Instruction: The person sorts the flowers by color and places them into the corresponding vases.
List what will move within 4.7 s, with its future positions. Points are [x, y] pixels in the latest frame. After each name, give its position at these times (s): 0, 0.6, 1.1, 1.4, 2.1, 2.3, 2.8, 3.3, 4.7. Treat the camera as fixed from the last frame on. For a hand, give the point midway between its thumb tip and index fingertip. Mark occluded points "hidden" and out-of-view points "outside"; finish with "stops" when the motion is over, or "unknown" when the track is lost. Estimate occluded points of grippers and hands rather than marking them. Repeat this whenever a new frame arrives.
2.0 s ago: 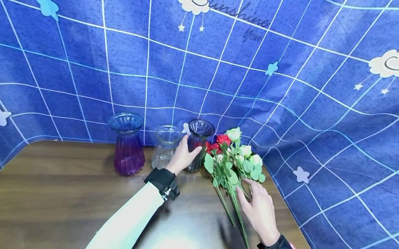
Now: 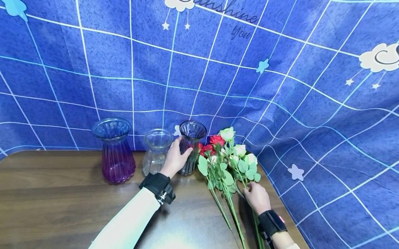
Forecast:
pale green rose: [237, 168] [238, 168] [237, 168] [236, 168] [238, 167] [240, 167] [249, 161] [252, 146] [255, 58]
right hand: [242, 187] [241, 186] [240, 186] [239, 185] [241, 185] [241, 184] [249, 177] [248, 157] [244, 67]

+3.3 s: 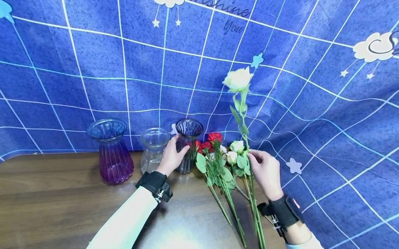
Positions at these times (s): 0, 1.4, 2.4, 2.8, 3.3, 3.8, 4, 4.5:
pale green rose: [247, 142] [247, 53] [231, 61] [225, 69] [221, 85] [216, 91] [214, 97] [211, 104]
right hand: [244, 153] [236, 62] [220, 72] [214, 84] [210, 94] [205, 104] [203, 109] [199, 116]

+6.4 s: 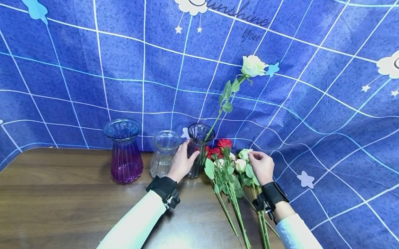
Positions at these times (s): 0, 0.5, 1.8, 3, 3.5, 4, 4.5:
pale green rose: [254, 191] [254, 191] [254, 191] [265, 190] [272, 192] [279, 190] [277, 175]
right hand: [245, 153] [257, 174] [253, 195] [251, 195] [256, 192] [256, 184] [258, 168]

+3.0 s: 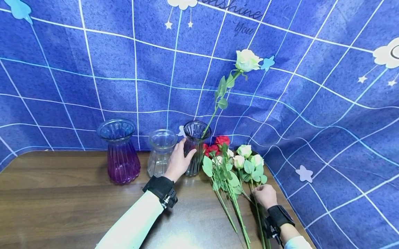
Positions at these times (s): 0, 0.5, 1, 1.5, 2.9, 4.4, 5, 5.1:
pale green rose: [253, 188] [259, 191] [263, 188] [259, 173] [268, 86] [239, 63] [235, 74] [234, 76]
right hand: [250, 192] [254, 188] [254, 181] [255, 165] [257, 92] [229, 70] [226, 80] [226, 82]

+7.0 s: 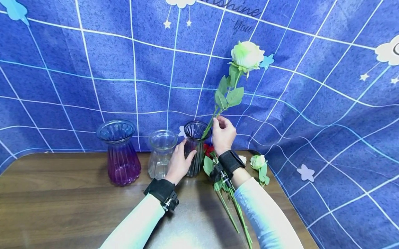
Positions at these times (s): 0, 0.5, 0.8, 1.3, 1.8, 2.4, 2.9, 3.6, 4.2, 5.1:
pale green rose: [220, 112] [219, 117] [220, 121] [219, 122] stops
pale green rose: [262, 186] [262, 186] [262, 186] [262, 186] [262, 186] [262, 186] [262, 186] [262, 186] [268, 200] [283, 201]
right hand: [211, 118] [209, 123] [209, 124] [209, 127] [210, 129] [233, 145] [255, 157] [263, 189] [259, 196] [264, 190]

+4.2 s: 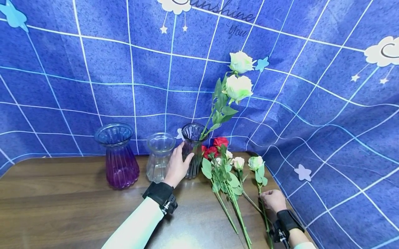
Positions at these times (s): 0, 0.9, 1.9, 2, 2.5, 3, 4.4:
pale green rose: [261, 197] [268, 193] [285, 150] [287, 141] [267, 111] [247, 76] [228, 69]
right hand: [257, 197] [262, 190] [270, 142] [270, 135] [254, 104] [237, 76] [220, 71]

